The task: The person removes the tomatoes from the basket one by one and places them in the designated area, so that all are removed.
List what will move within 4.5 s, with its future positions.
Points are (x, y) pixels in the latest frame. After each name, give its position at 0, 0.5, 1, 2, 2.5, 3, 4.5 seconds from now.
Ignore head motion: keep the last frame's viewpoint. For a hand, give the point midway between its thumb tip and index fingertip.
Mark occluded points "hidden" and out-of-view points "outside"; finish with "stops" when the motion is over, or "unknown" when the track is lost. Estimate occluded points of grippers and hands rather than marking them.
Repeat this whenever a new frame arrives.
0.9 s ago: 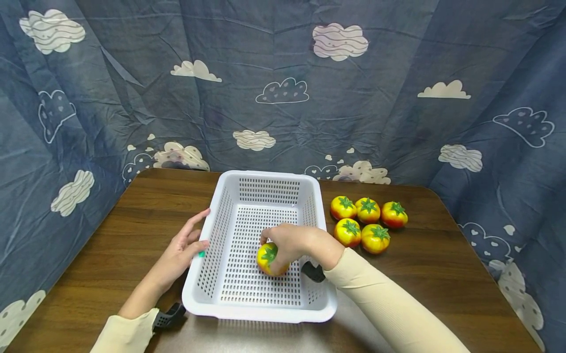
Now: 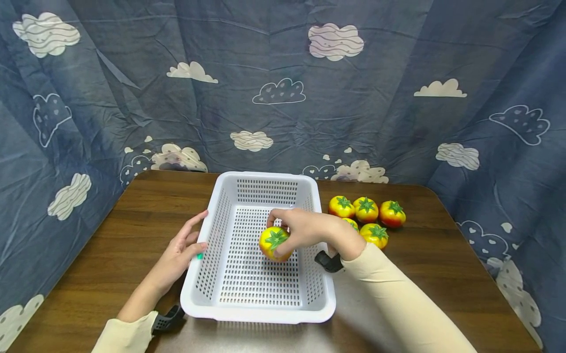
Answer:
yellow-red tomato with green stem: (275, 243) (285, 236) (298, 229) (332, 219) (354, 217) (375, 219) (409, 241)
right hand: (282, 242) (292, 232) (304, 225) (339, 215) (361, 212) (382, 213) (416, 233)

